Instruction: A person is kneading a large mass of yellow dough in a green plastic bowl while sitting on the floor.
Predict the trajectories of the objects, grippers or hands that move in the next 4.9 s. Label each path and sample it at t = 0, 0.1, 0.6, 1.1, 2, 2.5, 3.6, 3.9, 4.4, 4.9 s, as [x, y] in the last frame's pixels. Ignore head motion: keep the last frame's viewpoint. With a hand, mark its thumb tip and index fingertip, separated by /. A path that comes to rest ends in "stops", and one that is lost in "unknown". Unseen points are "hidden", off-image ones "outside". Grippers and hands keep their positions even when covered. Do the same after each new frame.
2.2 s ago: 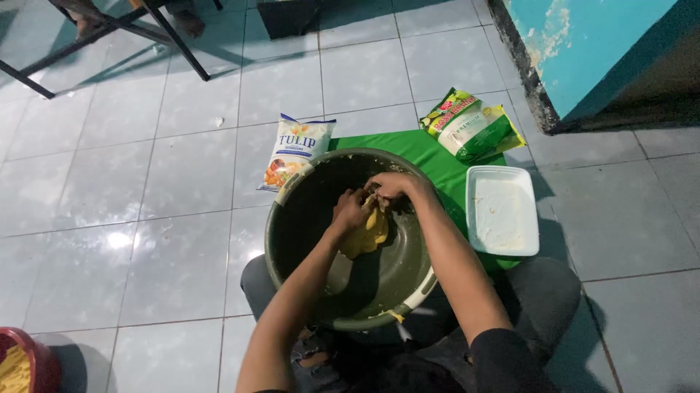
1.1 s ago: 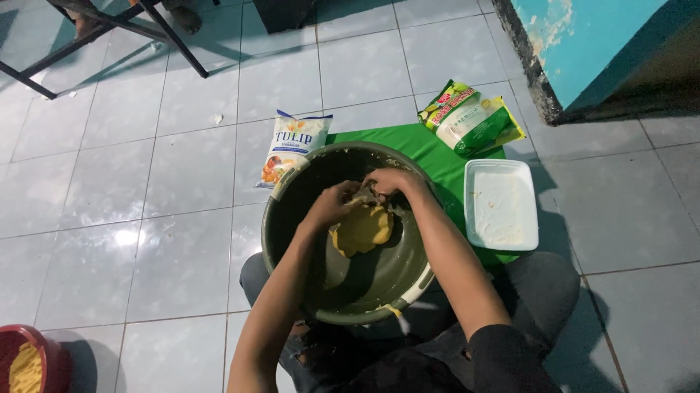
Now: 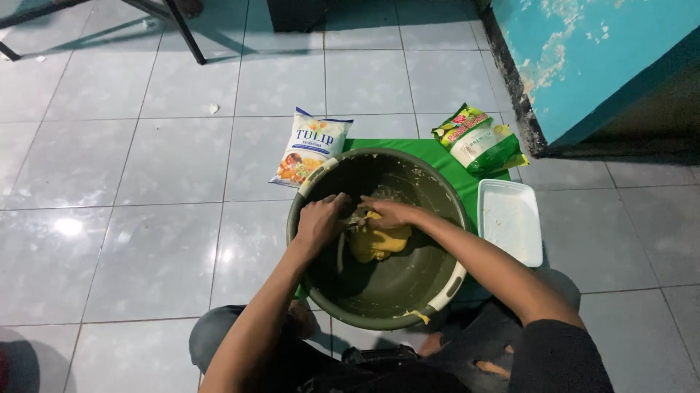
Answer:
yellow dough: [378, 237] [378, 237] [377, 234] [373, 233] [377, 237] [381, 243] [385, 264] [383, 253] [372, 232] [376, 233]
left hand: [342, 224]/[345, 201] [339, 223]/[340, 201] [351, 223]/[343, 183] [338, 216]/[334, 184] [339, 215]/[344, 197] [317, 201]/[329, 176] [326, 197]/[336, 176] stops
right hand: [367, 221]/[358, 205] [368, 207]/[358, 195] [360, 235]/[350, 208] [363, 244]/[348, 223] [372, 220]/[372, 205] [359, 223]/[369, 209] [367, 285]/[358, 266] [362, 258]/[356, 234] [374, 238]/[359, 197] [372, 207]/[393, 214]

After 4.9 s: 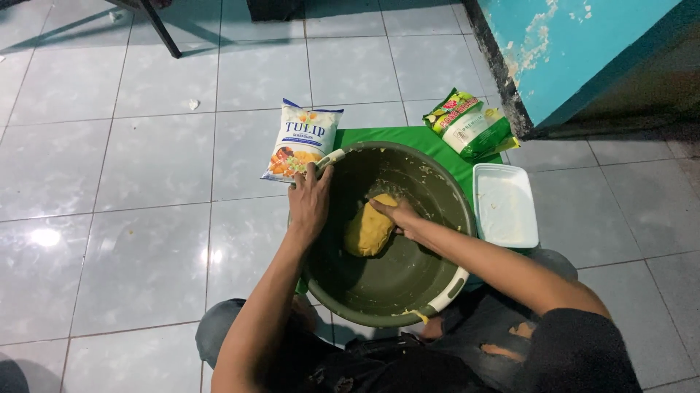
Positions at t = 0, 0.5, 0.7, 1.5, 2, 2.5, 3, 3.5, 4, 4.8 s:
yellow dough: [371, 226] [364, 229] [362, 229] [367, 218] [365, 237] [363, 239] [361, 242] [362, 235] stops
right hand: [367, 200]/[387, 206] [350, 231]/[370, 207] [351, 223]/[366, 197] [368, 268]/[354, 216] [362, 211]/[387, 208] [350, 206]/[369, 207] [340, 233]/[348, 217] [349, 228]/[352, 207] [366, 252]/[351, 224] [358, 202]/[371, 206]

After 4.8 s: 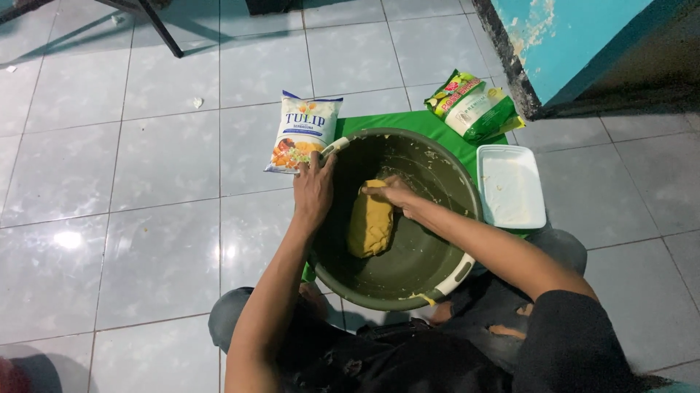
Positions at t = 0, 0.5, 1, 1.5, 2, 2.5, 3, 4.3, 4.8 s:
yellow dough: [371, 219] [370, 222] [371, 220] [376, 211] [376, 228] [376, 228] [370, 236] [376, 225] [377, 226]
right hand: [361, 189]/[376, 193] [352, 206]/[369, 180] [356, 208]/[359, 189] [372, 247]/[363, 212] [367, 199]/[386, 187] [361, 203]/[377, 189] [358, 228]/[360, 197] [377, 210]/[380, 203] [355, 238]/[353, 214]

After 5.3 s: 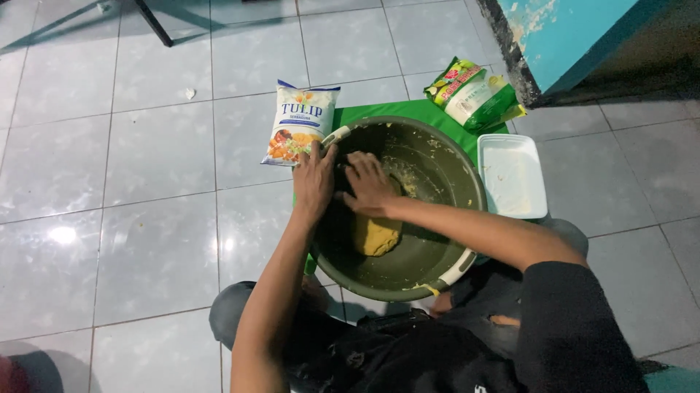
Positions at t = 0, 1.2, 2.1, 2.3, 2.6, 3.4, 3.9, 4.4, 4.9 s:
yellow dough: [377, 221] [377, 218] [378, 219] [378, 219] [378, 222] [376, 184] [379, 217] stops
right hand: [341, 195]/[344, 169] [360, 187]/[374, 175] [359, 195]/[369, 179] [357, 197]/[371, 182] [365, 206]/[365, 178] [373, 212]/[361, 177] [371, 190]/[373, 171] [367, 181]/[373, 162] [353, 206]/[371, 184]

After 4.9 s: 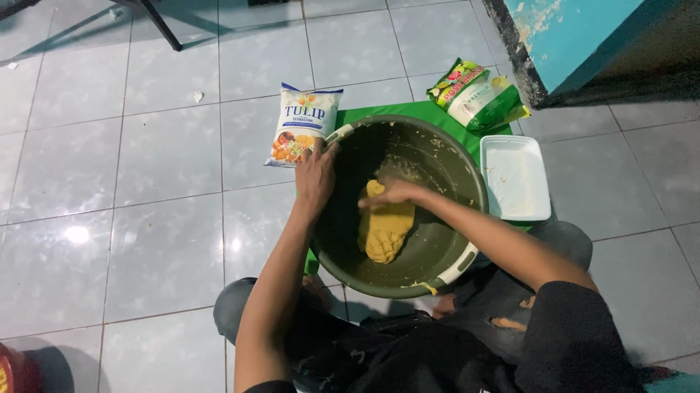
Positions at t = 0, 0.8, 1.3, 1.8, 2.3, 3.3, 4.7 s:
yellow dough: [385, 223] [382, 165] [384, 209] [384, 211] [381, 212] [385, 184] [379, 209]
right hand: [359, 208]/[378, 186] [370, 174]/[365, 150] [376, 181]/[381, 165] [369, 175]/[381, 163] [358, 182]/[375, 164] [375, 169]/[369, 148] [366, 174]/[378, 178]

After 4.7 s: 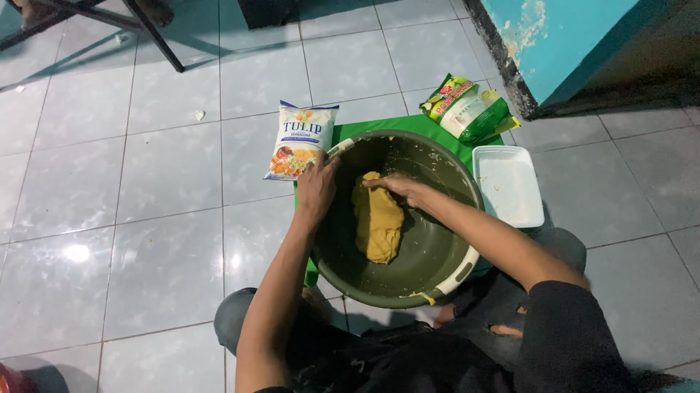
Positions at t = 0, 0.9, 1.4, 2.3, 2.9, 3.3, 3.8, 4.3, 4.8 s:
yellow dough: [377, 218] [379, 197] [381, 232] [379, 236] [384, 213] [378, 192] [385, 222] stops
right hand: [363, 184]/[375, 188] [375, 193]/[371, 177] [377, 204]/[378, 187] [360, 220]/[368, 195] [373, 190]/[370, 169] [385, 242]/[361, 205] [392, 183]/[401, 175] [378, 184]/[388, 189] [368, 187]/[372, 186]

